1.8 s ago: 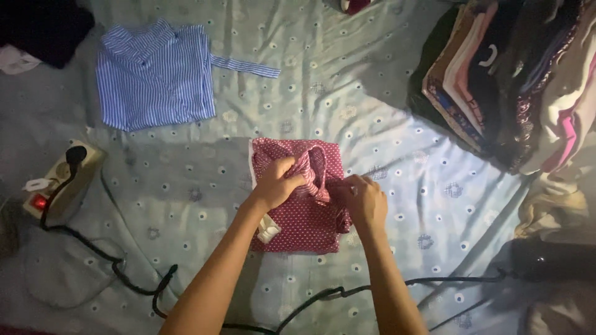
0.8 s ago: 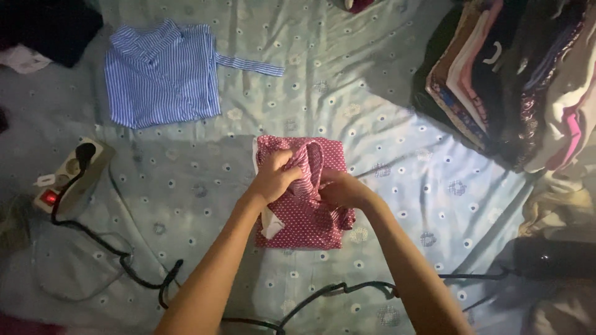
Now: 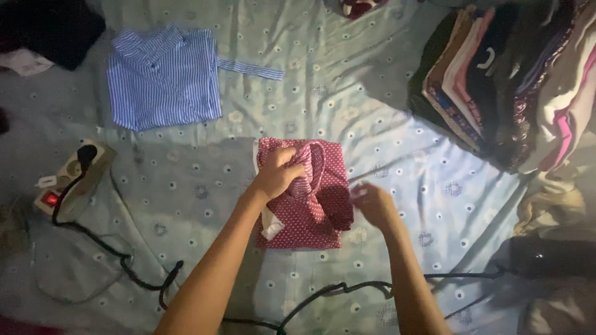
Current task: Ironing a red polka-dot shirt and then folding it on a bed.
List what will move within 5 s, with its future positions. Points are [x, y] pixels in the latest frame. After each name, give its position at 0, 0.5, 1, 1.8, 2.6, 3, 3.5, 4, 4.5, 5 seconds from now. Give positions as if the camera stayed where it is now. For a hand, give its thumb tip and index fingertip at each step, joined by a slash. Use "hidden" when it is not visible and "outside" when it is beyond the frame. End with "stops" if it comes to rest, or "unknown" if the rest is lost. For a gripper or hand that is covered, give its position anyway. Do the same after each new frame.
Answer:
left hand: [304, 169]/[296, 167] [317, 160]/[320, 154] [331, 153]/[330, 149] [269, 199]/[257, 201] [268, 222]/[269, 214] [267, 222]/[268, 215] [266, 237]/[260, 240] [260, 230]/[254, 229] [268, 201]/[265, 204] [270, 192]/[269, 191]
right hand: [349, 200]/[350, 191] [354, 218]/[365, 207] [349, 214]/[354, 197] [322, 200]/[321, 196] [329, 209]/[326, 211] [324, 207]/[324, 201] [334, 240]/[331, 235] [340, 224]/[340, 228] [342, 196]/[334, 199] [341, 184]/[332, 189]

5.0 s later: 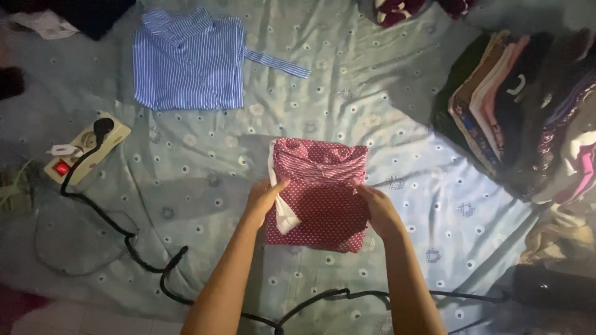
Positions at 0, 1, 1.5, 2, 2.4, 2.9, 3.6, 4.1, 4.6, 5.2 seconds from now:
black clothes iron: [555, 286] [555, 286] [555, 286] [555, 286] [555, 286] [555, 286] [555, 286] [555, 286] [581, 269] [543, 231]
left hand: [288, 184]/[287, 183] [282, 149]/[276, 154] [282, 218]/[273, 222] [286, 215]/[279, 215] [277, 211]/[271, 214] [324, 178]/[303, 154] [378, 191]/[360, 166] outside [584, 248]/[577, 213] [470, 184]/[460, 156]
right hand: [361, 185]/[350, 189] [363, 165]/[366, 162] [359, 216]/[360, 221] [352, 218]/[356, 223] [361, 216]/[372, 223] [334, 178]/[356, 161] [466, 215]/[492, 213] outside outside outside

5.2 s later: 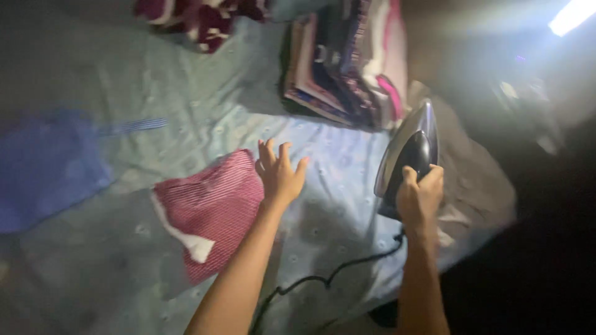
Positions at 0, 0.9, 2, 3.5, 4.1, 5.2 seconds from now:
black clothes iron: [409, 160] [257, 241] [267, 238] [216, 206] [276, 177] [458, 187]
left hand: [306, 161]/[289, 145] [208, 277]/[178, 270] [191, 283]/[178, 272] [196, 273]/[173, 273] [196, 264]/[168, 252] [335, 174]/[323, 144]
right hand: [409, 168]/[428, 166] [214, 258]/[220, 237] [228, 252]/[235, 235] [178, 215]/[189, 199] [262, 179]/[280, 176] [454, 191]/[469, 199]

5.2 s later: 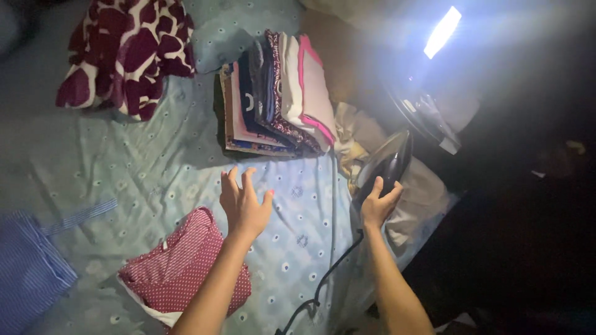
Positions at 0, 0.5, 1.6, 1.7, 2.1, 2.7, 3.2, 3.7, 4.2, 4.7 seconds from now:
red polka-dot shirt: [183, 270] [183, 270] [183, 270] [196, 279] [180, 280] [114, 311] outside outside outside outside
black clothes iron: [385, 172] [385, 174] [372, 195] [372, 195] hidden hidden hidden hidden hidden hidden
left hand: [270, 192]/[251, 168] [272, 196]/[254, 171] [160, 262]/[127, 265] [154, 277]/[112, 288] [136, 278]/[116, 279] [66, 325]/[56, 319] outside outside outside outside
right hand: [378, 178]/[393, 181] [373, 178]/[387, 183] [219, 222]/[233, 204] [211, 228]/[233, 211] [192, 242]/[209, 238] [119, 278]/[119, 270] outside outside outside/[17, 241] outside

